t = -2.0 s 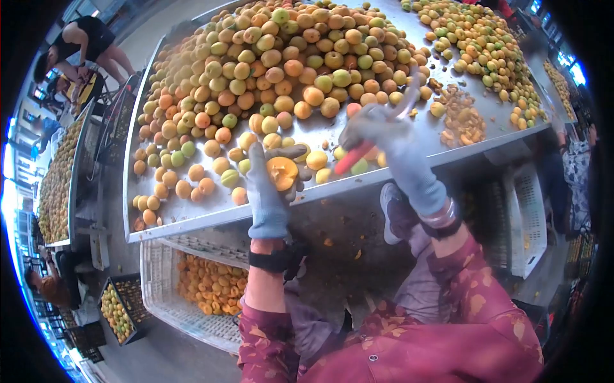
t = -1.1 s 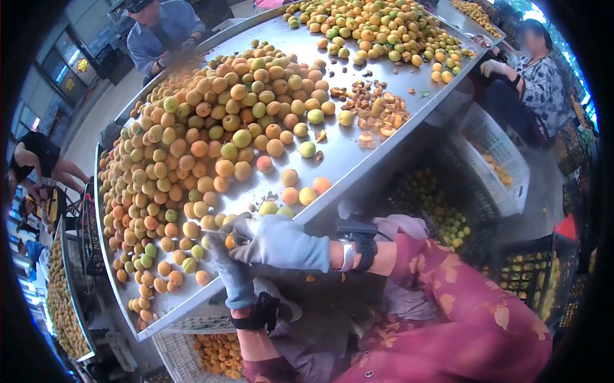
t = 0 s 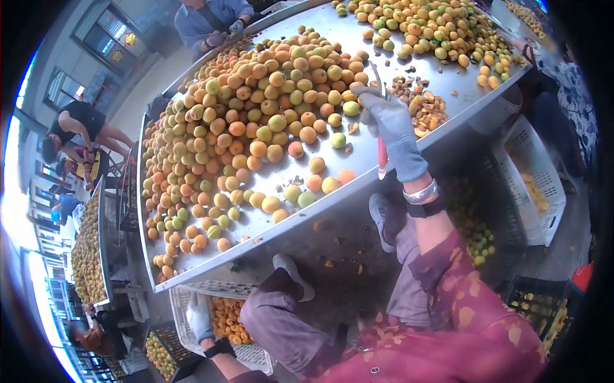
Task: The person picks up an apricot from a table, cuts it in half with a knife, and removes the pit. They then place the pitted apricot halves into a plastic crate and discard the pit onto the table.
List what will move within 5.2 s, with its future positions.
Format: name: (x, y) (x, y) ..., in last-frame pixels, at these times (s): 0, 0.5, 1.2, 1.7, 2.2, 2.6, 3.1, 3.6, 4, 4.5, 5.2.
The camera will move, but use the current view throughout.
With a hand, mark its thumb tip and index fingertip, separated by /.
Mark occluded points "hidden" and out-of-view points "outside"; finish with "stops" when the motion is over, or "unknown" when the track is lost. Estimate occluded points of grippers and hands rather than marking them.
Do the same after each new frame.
red-handled knife: (381, 124) (362, 129) (318, 162) (272, 188) (260, 197) (258, 173) (298, 183) (268, 165) (278, 176) (274, 182) (241, 179)
orange apricot: (258, 149) (258, 150) (241, 175) (248, 193) (246, 198) (263, 202) (266, 203) (273, 205) (291, 210) (288, 209) (256, 198)
left hand: (202, 298)/(193, 292) (263, 151)/(257, 138) (238, 175)/(235, 154) (247, 197)/(228, 172) (243, 208)/(225, 180) (257, 210)/(243, 181) (251, 209)/(253, 183) (256, 208)/(260, 186) (276, 216)/(280, 200) (281, 214)/(278, 199) (246, 202)/(237, 182)
right hand: (363, 99)/(358, 97) (337, 110)/(336, 124) (302, 142)/(297, 163) (267, 204)/(271, 197) (255, 207)/(265, 204) (255, 177)/(252, 168) (276, 156)/(274, 148) (274, 179)/(256, 160) (283, 192)/(267, 169) (275, 195)/(262, 181) (249, 195)/(252, 183)

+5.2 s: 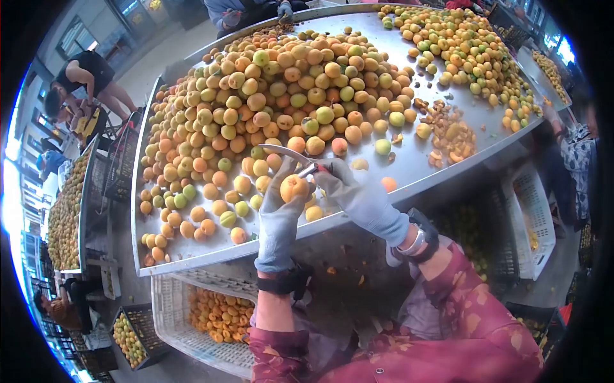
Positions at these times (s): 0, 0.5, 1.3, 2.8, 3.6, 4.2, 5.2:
red-handled knife: (309, 163) (306, 171) (313, 178) (312, 188) (317, 187) (316, 191) (308, 201)
orange apricot: (295, 189) (296, 190) (294, 191) (272, 182) (279, 186) stops
left hand: (302, 191)/(291, 166) (306, 191)/(294, 171) (303, 195)/(287, 167) (274, 193)/(269, 167) (279, 192)/(280, 165) (285, 194)/(276, 166) (270, 187)/(290, 172)
right hand: (318, 183)/(318, 171) (314, 187)/(309, 160) (323, 179)/(320, 206) (312, 207)/(308, 200) (317, 203)/(318, 197) (318, 211)/(316, 199) (312, 219)/(308, 207)

